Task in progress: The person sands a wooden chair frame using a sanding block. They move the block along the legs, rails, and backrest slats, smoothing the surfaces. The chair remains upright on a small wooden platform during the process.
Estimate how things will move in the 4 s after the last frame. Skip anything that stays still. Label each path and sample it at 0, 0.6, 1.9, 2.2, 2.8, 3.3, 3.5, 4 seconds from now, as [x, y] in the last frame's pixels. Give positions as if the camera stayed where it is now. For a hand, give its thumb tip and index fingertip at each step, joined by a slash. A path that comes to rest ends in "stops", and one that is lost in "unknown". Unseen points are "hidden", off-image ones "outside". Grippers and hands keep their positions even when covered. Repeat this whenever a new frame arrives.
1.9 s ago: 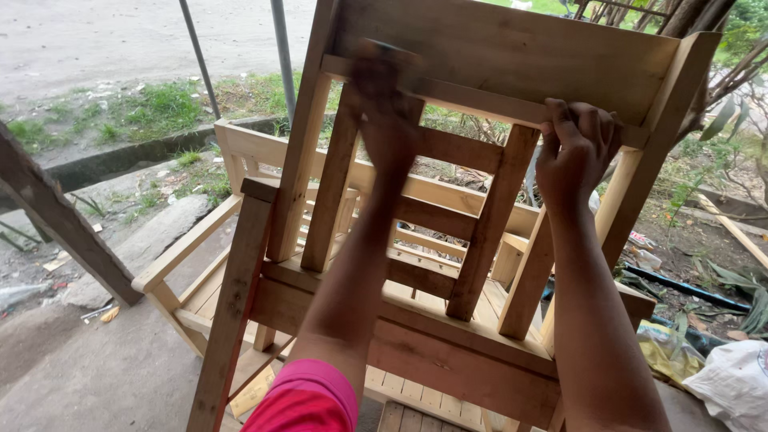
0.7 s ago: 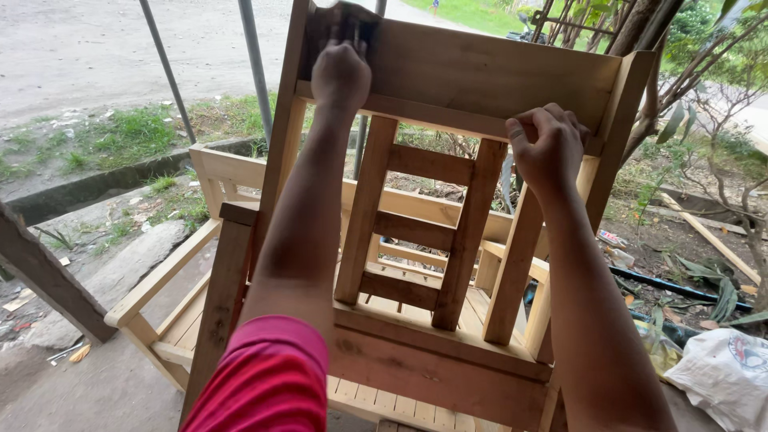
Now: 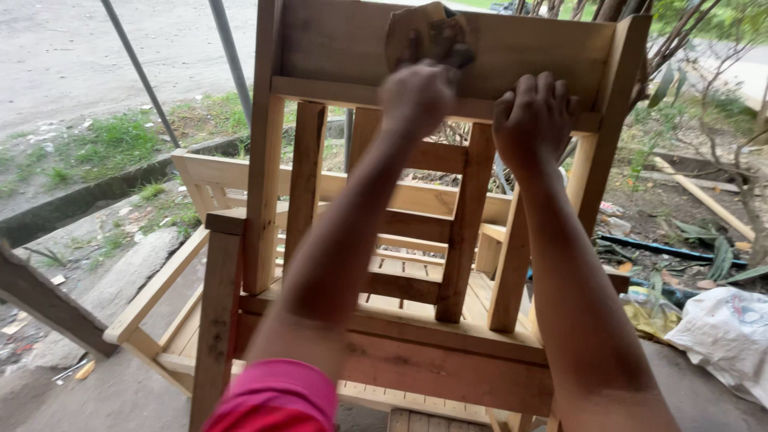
folded yellow and dark sandpaper: [430, 38] [446, 8] [286, 125] [295, 62] [290, 181] [304, 179] [303, 147] [305, 119]
left hand: [435, 62]/[429, 74] [456, 34]/[460, 42] [320, 150]/[298, 120] [302, 95]/[277, 54] [307, 192]/[293, 150] [305, 221]/[306, 191] [319, 177]/[312, 145] [318, 164]/[310, 137]
right hand: [510, 95]/[519, 99] [529, 107]/[539, 113] [343, 147]/[353, 95] [327, 146]/[342, 99] [350, 219]/[363, 206] [351, 240]/[367, 248] [349, 237]/[363, 242] [351, 235]/[362, 241]

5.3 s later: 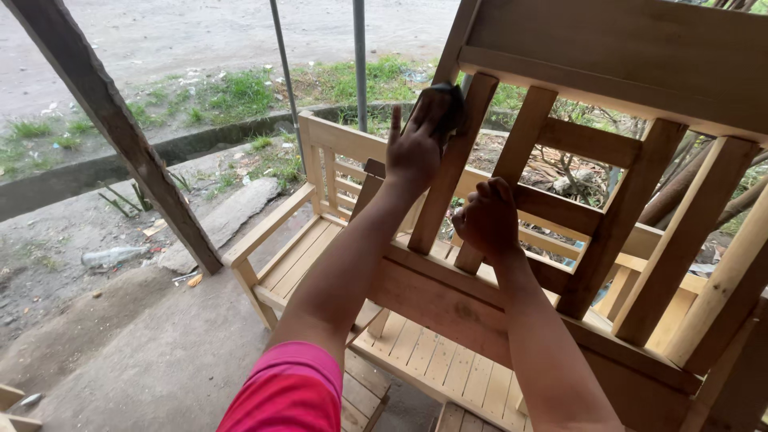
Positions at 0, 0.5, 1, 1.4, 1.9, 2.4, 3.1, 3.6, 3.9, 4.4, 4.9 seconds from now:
folded yellow and dark sandpaper: [442, 108] [447, 86] [405, 204] [389, 231] [394, 183] [401, 169] [344, 287] [373, 253] [393, 238] [395, 227] [399, 233]
left hand: [440, 153]/[448, 140] [440, 117]/[463, 98] [401, 226]/[420, 212] [373, 266]/[380, 243] [403, 233]/[403, 201] [404, 216]/[409, 187] [359, 303]/[366, 271] [378, 286]/[378, 249] [400, 269]/[401, 232] [411, 254]/[393, 219] [417, 254]/[406, 229]
right hand: [461, 209]/[473, 220] [455, 211]/[465, 221] [450, 216]/[459, 220] [455, 217]/[462, 218] [413, 241]/[420, 218] [418, 254]/[416, 237] [412, 249]/[412, 236] [426, 250]/[424, 234] [414, 259]/[431, 229] [411, 284]/[441, 247] [414, 282]/[444, 245]

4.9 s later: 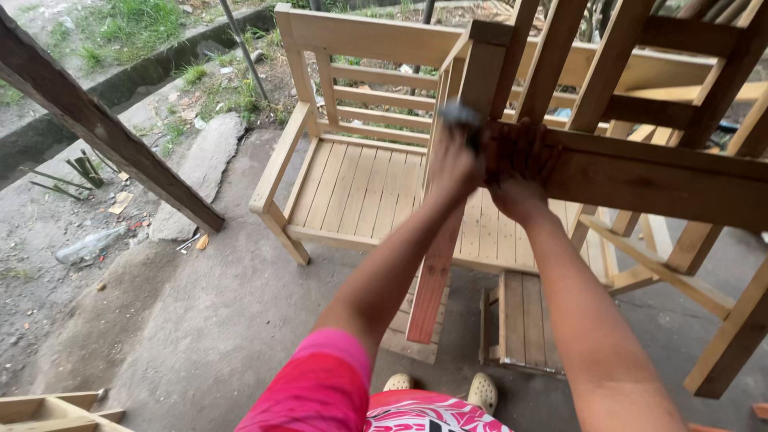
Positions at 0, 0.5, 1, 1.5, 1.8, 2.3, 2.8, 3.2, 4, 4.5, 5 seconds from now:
folded yellow and dark sandpaper: [460, 122] [436, 225] [448, 224] [440, 191] [433, 213] [446, 216] [441, 212] [443, 241] [443, 246] [470, 149] [470, 103]
left hand: [487, 138]/[464, 116] [460, 239]/[436, 220] [457, 236]/[462, 203] [447, 232]/[437, 226] [442, 238]/[434, 234] [437, 246]/[448, 224] [430, 234]/[432, 207] [439, 244]/[435, 213] [435, 253]/[439, 222] [456, 168]/[457, 135] [462, 136]/[458, 98]
right hand: [480, 170]/[506, 124] [479, 168]/[504, 125] [482, 177]/[486, 138] [494, 182]/[488, 149] [493, 184]/[486, 150] [493, 185]/[487, 151] [487, 190]/[489, 149] [483, 193]/[479, 153] [511, 182]/[495, 150] [497, 160]/[503, 123] [498, 157]/[502, 118]

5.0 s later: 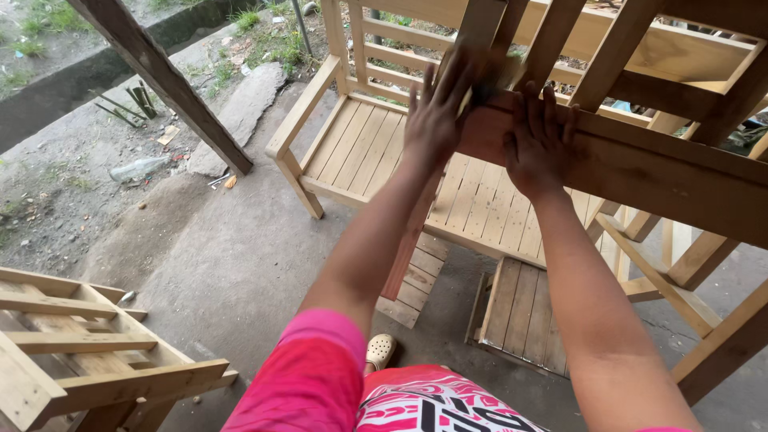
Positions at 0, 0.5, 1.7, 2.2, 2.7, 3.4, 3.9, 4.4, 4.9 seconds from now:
folded yellow and dark sandpaper: [482, 70] [431, 156] [386, 235] [411, 209] [404, 235] [386, 268] [402, 232] [417, 185] [416, 195]
left hand: [470, 104]/[471, 62] [432, 185]/[420, 153] [411, 230]/[402, 205] [438, 224]/[426, 187] [415, 244]/[416, 225] [392, 244]/[405, 259] [406, 236]/[406, 226] [429, 230]/[432, 192] [425, 240]/[437, 211]
right hand: [504, 132]/[516, 91] [476, 186]/[479, 150] [443, 238]/[424, 226] [443, 239]/[422, 232] [440, 244]/[424, 233] [432, 242]/[425, 237] [437, 237]/[426, 232] [451, 230]/[417, 232] [458, 228]/[415, 233]

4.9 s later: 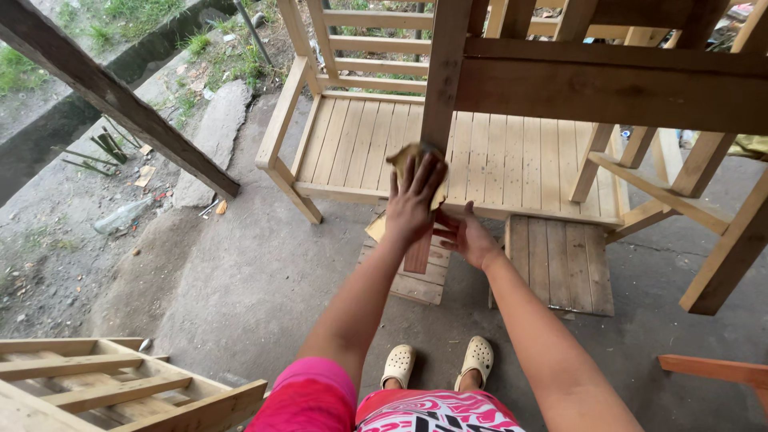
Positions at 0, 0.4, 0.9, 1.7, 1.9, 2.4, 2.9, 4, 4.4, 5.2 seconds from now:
folded yellow and dark sandpaper: [418, 170] [421, 170] [433, 104] [423, 229] [446, 250] [435, 195] [444, 240] [451, 216] [452, 219] [450, 181]
left hand: [436, 213]/[442, 181] [432, 217]/[441, 187] [446, 148]/[462, 115] [433, 249]/[443, 234] [450, 241]/[453, 232] [434, 180]/[433, 149] [436, 183]/[443, 150] [442, 181]/[446, 146] [442, 182]/[446, 147] [433, 168]/[437, 141]
right hand: [466, 192]/[424, 208] [466, 195]/[427, 208] [466, 194]/[431, 205] [488, 197]/[461, 193] [479, 233]/[455, 189] [452, 206]/[431, 209] [444, 217]/[424, 233] [448, 210]/[426, 214] [453, 209]/[432, 219] [431, 172]/[447, 150]

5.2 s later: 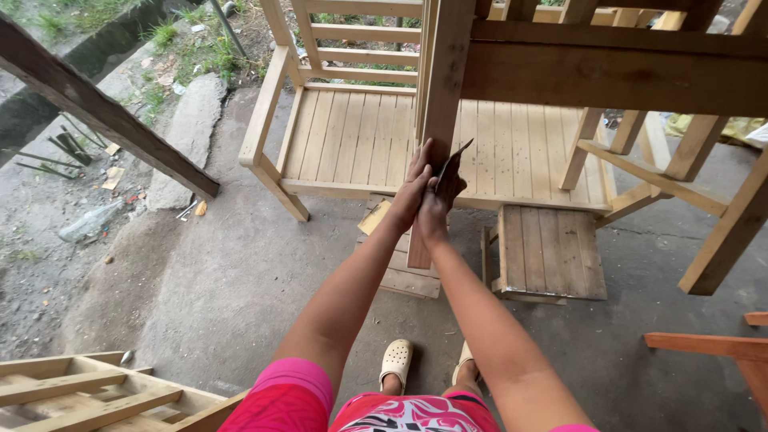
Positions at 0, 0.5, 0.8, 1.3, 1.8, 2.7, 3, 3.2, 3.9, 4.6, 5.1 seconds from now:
folded yellow and dark sandpaper: [451, 172] [459, 103] [435, 204] [441, 179] [429, 207] [413, 206] [402, 141] [395, 234] [399, 146] [472, 16] [490, 45]
left hand: [432, 160]/[434, 131] [390, 180]/[406, 165] [394, 185]/[417, 178] [392, 203]/[415, 207] [397, 205]/[394, 193] [440, 210]/[426, 181] [436, 175]/[425, 149] [425, 223]/[409, 202] [433, 166]/[424, 142] [501, 47]/[503, 7] [524, 73]/[534, 50]
right hand: [432, 163]/[446, 140] [420, 124]/[435, 88] [406, 207]/[408, 174] [418, 183]/[404, 152] [411, 228]/[409, 204] [459, 98]/[448, 60] [452, 96]/[444, 60] [449, 105]/[442, 60] [448, 112]/[430, 67] [597, 73]/[618, 34] [638, 73]/[659, 44]

